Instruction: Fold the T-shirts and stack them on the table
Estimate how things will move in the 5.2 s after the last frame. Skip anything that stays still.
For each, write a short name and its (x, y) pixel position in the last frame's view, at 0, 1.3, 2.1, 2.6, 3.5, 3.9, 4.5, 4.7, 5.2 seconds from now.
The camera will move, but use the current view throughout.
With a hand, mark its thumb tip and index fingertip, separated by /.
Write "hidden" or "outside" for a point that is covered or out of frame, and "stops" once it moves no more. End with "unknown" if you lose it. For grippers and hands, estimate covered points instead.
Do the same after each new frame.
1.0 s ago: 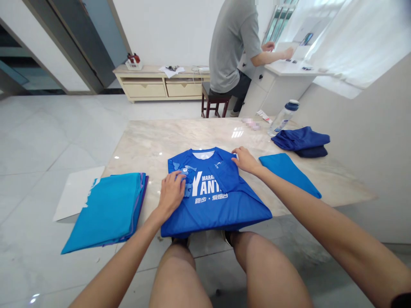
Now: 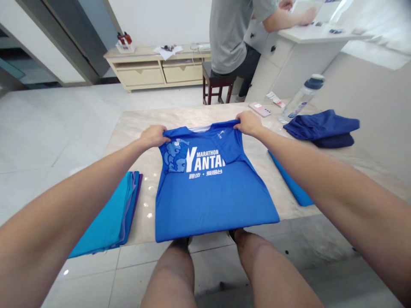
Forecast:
royal blue marathon T-shirt: (211, 181) (207, 189) (208, 193) (211, 190) (210, 190) (206, 191) (201, 196) (197, 201) (192, 203)
left hand: (170, 142)/(166, 137) (173, 220)/(174, 210) (159, 220)/(162, 220) (168, 190)/(159, 185) (276, 209)/(257, 198) (262, 205)/(253, 195) (234, 220)/(226, 232) (213, 222)/(207, 228) (179, 217)/(173, 221)
right hand: (234, 127)/(237, 124) (249, 209)/(245, 199) (258, 202)/(252, 203) (246, 168)/(252, 168) (253, 180)/(257, 184) (256, 174)/(257, 182) (247, 159)/(251, 160) (227, 154)/(229, 157) (190, 155)/(190, 159)

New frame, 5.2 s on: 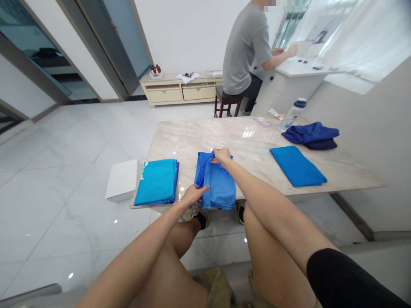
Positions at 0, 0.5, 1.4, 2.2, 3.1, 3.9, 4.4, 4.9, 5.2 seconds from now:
royal blue marathon T-shirt: (215, 181) (213, 181) (213, 180) (213, 180) (219, 160) (235, 155) stops
left hand: (208, 187)/(203, 191) (196, 190)/(197, 195) (195, 187)/(191, 186) unknown
right hand: (213, 149)/(213, 153) (206, 151)/(204, 152) (223, 157)/(221, 160) (223, 174)/(228, 175) (237, 150)/(240, 143) (254, 143)/(254, 134) (254, 144)/(254, 134) (257, 143)/(256, 136) (258, 144)/(256, 139)

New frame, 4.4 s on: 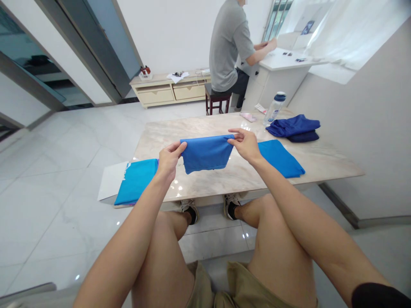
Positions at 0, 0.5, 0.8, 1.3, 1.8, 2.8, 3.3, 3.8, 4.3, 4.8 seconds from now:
royal blue marathon T-shirt: (207, 153) (207, 153) (206, 151) (205, 154) (210, 177) stops
left hand: (189, 142)/(185, 143) (189, 145)/(185, 145) (185, 143)/(181, 145) (180, 143)/(177, 145) (188, 165)/(186, 162) (201, 177)/(195, 179) (197, 171)/(194, 171) (199, 185)/(199, 179) (195, 190)/(197, 193) (194, 170)/(195, 164)
right hand: (227, 141)/(227, 131) (228, 140)/(230, 133) (228, 140)/(227, 136) (225, 140)/(230, 141) (228, 165)/(229, 164) (224, 182)/(231, 185) (225, 185)/(231, 186) (225, 185)/(226, 180) (231, 192)/(228, 192) (223, 170)/(222, 161)

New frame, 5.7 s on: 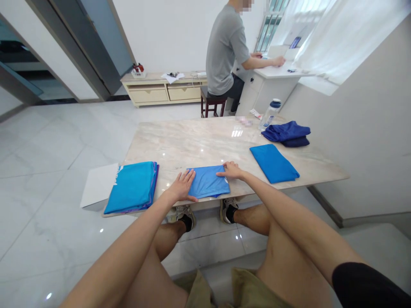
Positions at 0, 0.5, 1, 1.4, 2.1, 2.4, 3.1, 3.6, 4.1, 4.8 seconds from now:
royal blue marathon T-shirt: (209, 181) (207, 181) (256, 177) (329, 172) (279, 157) (278, 158) stops
left hand: (197, 201)/(196, 173) (194, 198)/(188, 168) (193, 183)/(187, 161) (206, 181)/(203, 168) (206, 179)/(205, 172) (206, 181)/(202, 175) (202, 178)/(200, 176) (204, 182)/(201, 177) (190, 181)/(188, 178) (148, 184)/(143, 183)
right hand: (216, 174)/(223, 167) (215, 177)/(219, 177) unknown

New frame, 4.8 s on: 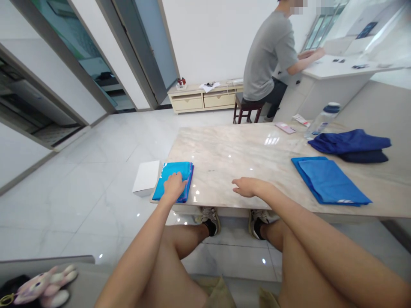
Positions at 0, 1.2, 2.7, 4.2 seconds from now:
turquoise T-shirt with green logo: (172, 178) (198, 166) (225, 191) (224, 144)
left hand: (186, 181)/(181, 179) (181, 147)/(184, 150) (204, 164)/(199, 171) (182, 144)/(178, 142)
right hand: (234, 190)/(233, 186) (228, 176)/(229, 159) unknown

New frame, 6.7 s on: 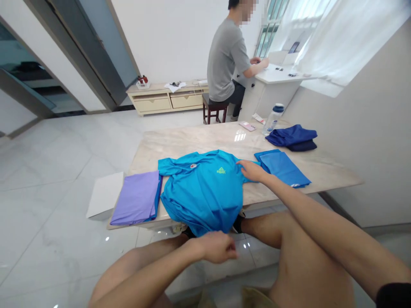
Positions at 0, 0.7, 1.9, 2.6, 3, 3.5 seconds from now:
turquoise T-shirt with green logo: (204, 188) (210, 187) (215, 192) (215, 205) (216, 207) (229, 209)
left hand: (236, 241)/(235, 243) (198, 193)/(192, 182) (192, 178)/(190, 177) (194, 201)/(189, 201) (196, 202)/(194, 199) (200, 194)/(192, 192)
right hand: (241, 169)/(234, 165) (237, 182)/(231, 180) (244, 171)/(240, 167) (241, 188)/(242, 186) (248, 184)/(245, 184) (282, 163)/(273, 163)

